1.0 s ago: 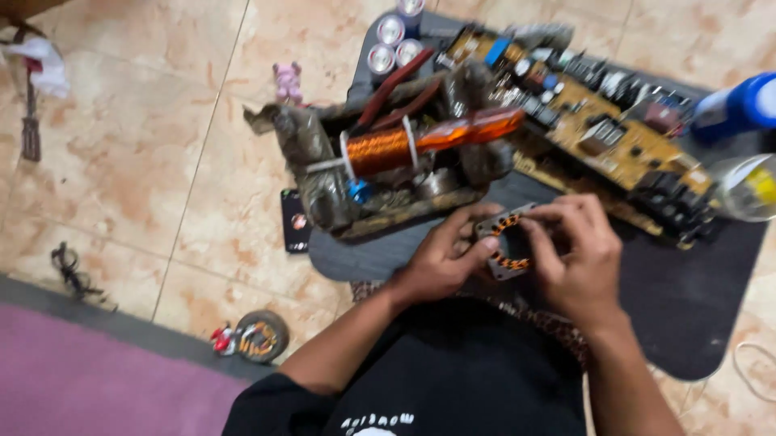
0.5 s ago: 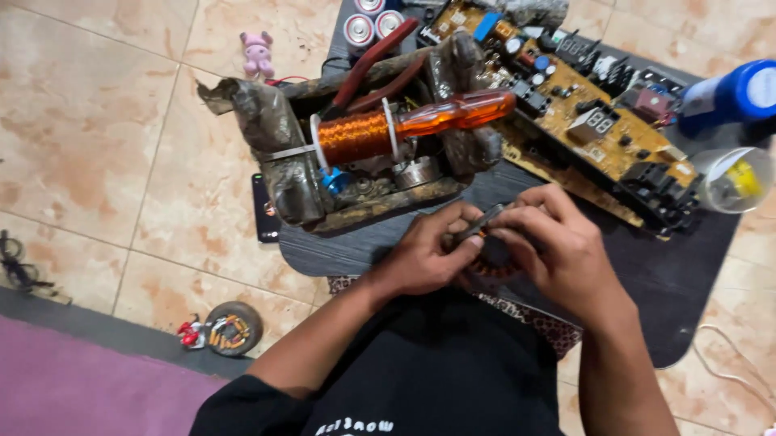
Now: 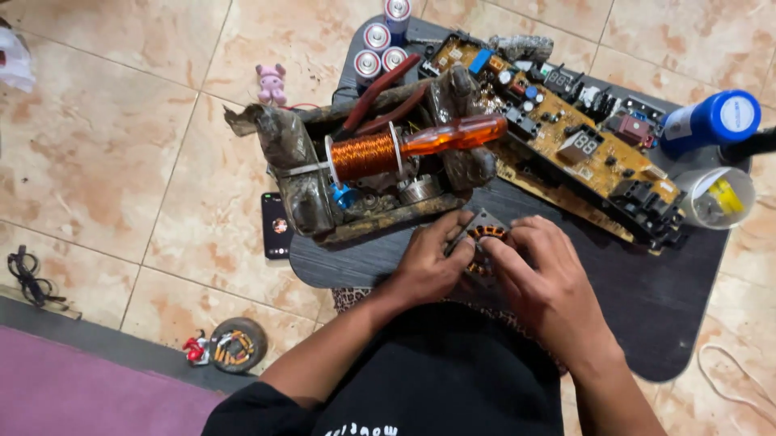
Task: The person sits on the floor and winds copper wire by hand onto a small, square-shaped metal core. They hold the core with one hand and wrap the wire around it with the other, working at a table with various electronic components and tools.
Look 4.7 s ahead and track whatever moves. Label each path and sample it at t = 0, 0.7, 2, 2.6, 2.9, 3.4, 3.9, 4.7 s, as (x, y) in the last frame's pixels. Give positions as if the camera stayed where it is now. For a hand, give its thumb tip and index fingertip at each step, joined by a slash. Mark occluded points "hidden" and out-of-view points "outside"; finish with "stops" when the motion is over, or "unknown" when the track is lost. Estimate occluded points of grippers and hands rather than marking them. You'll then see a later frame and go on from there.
square metal stator core with copper windings: (483, 248) (487, 243) (488, 243) (498, 237) (498, 239) (496, 240) (496, 240) (495, 252)
left hand: (471, 240)/(482, 222) (466, 235)/(475, 212) (454, 227)/(464, 209) (471, 236)/(477, 223) (475, 239)/(475, 224) (475, 235)/(476, 221) (475, 234)/(475, 219) (472, 250)/(483, 211)
right hand: (497, 256)/(487, 242) (475, 262)/(478, 242) (464, 265)/(482, 241) (470, 255)/(494, 233) (472, 259)/(494, 232) (512, 242)/(511, 231) (506, 234)/(507, 234) (512, 222)/(511, 217)

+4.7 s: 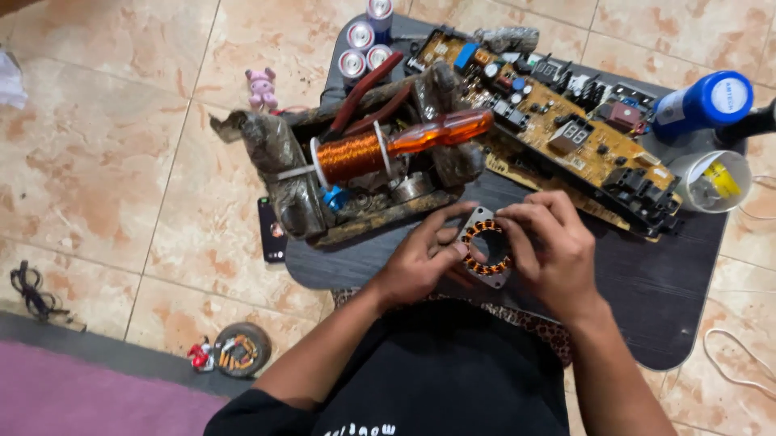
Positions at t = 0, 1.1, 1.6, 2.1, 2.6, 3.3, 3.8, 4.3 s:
left hand: (466, 246)/(476, 206) (466, 240)/(474, 221) (469, 239)/(476, 221) (458, 241)/(478, 216) (470, 234)/(485, 209) (467, 232)/(483, 206) (471, 228)/(477, 204) (469, 229)/(475, 200)
right hand: (504, 216)/(503, 211) (476, 268)/(481, 244) (469, 275)/(479, 245) (468, 268)/(479, 248) (469, 268)/(486, 242) (469, 262)/(486, 238) (472, 255)/(494, 237) (469, 260)/(492, 233)

